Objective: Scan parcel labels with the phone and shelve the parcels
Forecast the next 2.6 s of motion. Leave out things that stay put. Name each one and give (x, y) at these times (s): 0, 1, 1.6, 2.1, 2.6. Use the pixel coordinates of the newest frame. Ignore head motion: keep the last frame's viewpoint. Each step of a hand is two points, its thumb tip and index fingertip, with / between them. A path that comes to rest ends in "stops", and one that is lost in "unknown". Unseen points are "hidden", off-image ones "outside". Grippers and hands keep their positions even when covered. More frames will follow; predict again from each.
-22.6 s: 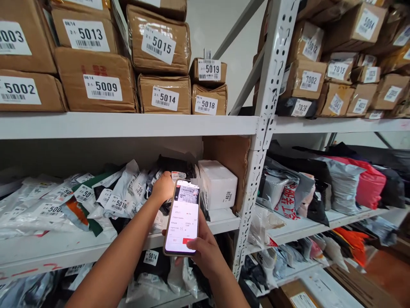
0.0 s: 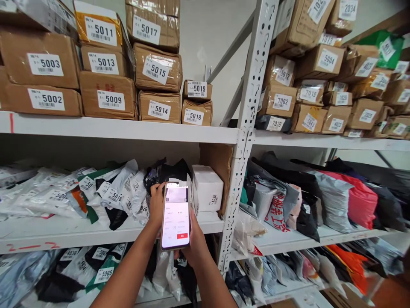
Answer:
smartphone: (176, 216) (175, 213) (177, 221) (173, 222) (173, 236)
black mailer with white label: (177, 174) (177, 173) (177, 176) (177, 179) (175, 183)
right hand: (189, 206)/(175, 205) (189, 204)/(174, 202) (190, 211)/(175, 209) (188, 217)/(170, 212) (184, 219)/(170, 221)

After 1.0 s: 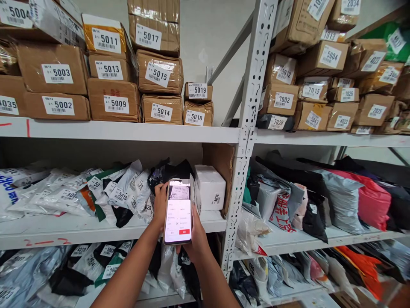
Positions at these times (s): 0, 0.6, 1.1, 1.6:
smartphone: (178, 211) (180, 220) (176, 221) (177, 235)
black mailer with white label: (180, 173) (180, 176) (180, 179) (178, 183)
right hand: (191, 203)/(177, 201) (192, 210)/(177, 208) (190, 216)/(174, 211) (187, 218)/(174, 220)

